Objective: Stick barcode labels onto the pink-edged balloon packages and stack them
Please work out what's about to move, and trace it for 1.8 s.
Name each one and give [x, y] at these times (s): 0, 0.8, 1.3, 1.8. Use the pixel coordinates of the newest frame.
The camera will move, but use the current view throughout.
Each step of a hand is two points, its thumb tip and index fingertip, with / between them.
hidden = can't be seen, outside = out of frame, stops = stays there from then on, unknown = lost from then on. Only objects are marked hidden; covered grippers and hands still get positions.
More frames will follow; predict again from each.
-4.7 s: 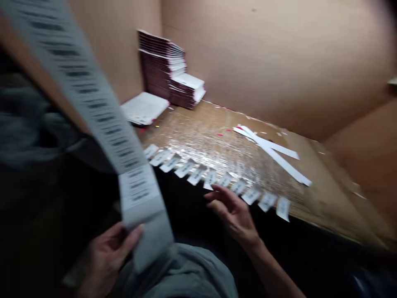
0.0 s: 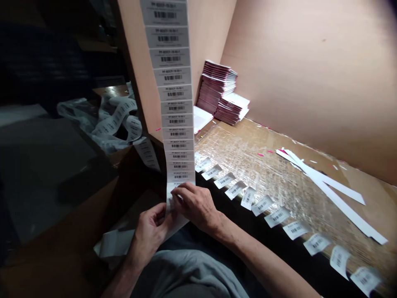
long barcode label strip: [176, 112] hidden hidden [191, 129]
white barcode label: [178, 187] [312, 196] outside outside
right hand: [176, 197]/[176, 198] [340, 210]/[323, 203] outside [279, 231]/[278, 211]

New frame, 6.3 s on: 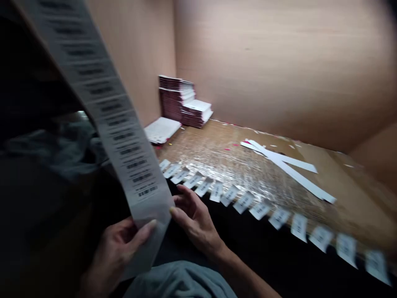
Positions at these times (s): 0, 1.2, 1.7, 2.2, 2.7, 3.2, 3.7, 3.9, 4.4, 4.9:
long barcode label strip: [115, 124] hidden hidden [85, 113] [64, 105] [71, 105] [83, 108] [52, 117] [75, 121] [90, 110]
white barcode label: [147, 191] outside outside hidden hidden hidden hidden hidden hidden hidden
white barcode label: hidden hidden hidden [104, 177] [89, 179] [94, 177] [90, 170] [130, 143] [139, 166] hidden
white barcode label: hidden hidden hidden [102, 163] [88, 167] [94, 166] [98, 160] [71, 167] [87, 172] [101, 171]
white barcode label: hidden hidden hidden [99, 151] [85, 156] [91, 154] [96, 149] [68, 156] [85, 160] [100, 160]
white barcode label: hidden hidden hidden [96, 140] [81, 145] [87, 143] [93, 138] [63, 145] [83, 150] [100, 149]
right hand: [177, 214]/[182, 188] outside outside [239, 207]/[233, 202] [94, 190]/[99, 188] [100, 187]/[94, 175] [96, 169]/[100, 175] [130, 144]/[130, 146] [144, 169]/[144, 173] [102, 170]/[105, 168]

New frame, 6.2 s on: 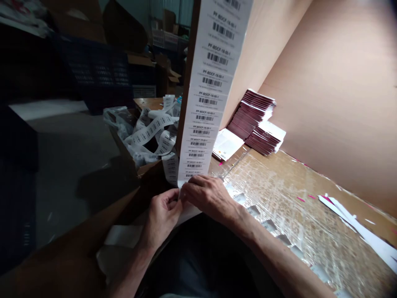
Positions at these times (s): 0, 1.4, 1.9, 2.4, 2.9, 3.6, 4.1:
long barcode label strip: [207, 108] [206, 106] [203, 97] stops
white barcode label: [192, 176] hidden hidden [214, 185] hidden hidden hidden
white barcode label: [194, 166] [189, 175] [191, 177] [207, 173] [190, 190] [163, 215] [161, 210]
white barcode label: [196, 155] [191, 163] [192, 166] [188, 163] [190, 167] [193, 174] [189, 171]
left hand: [190, 200]/[190, 194] [185, 189]/[184, 186] [190, 190]/[190, 184] [183, 185]/[185, 190] unknown
right hand: [186, 191]/[186, 195] [196, 181]/[203, 161] [186, 185]/[185, 190] [209, 175]/[203, 172] [192, 200]/[194, 181] [191, 184]/[188, 185] [190, 182]/[187, 183]

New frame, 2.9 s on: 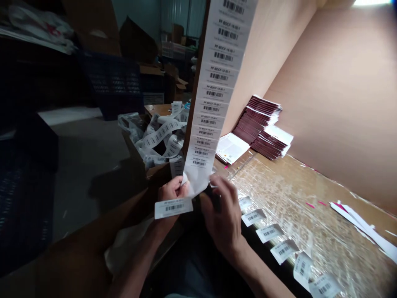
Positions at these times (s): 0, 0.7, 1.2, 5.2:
white barcode label: [196, 187] [172, 209] [170, 205] [260, 158]
right hand: [199, 197]/[201, 179] [198, 182]/[195, 184] [197, 181]/[194, 182] [361, 95]/[351, 95]

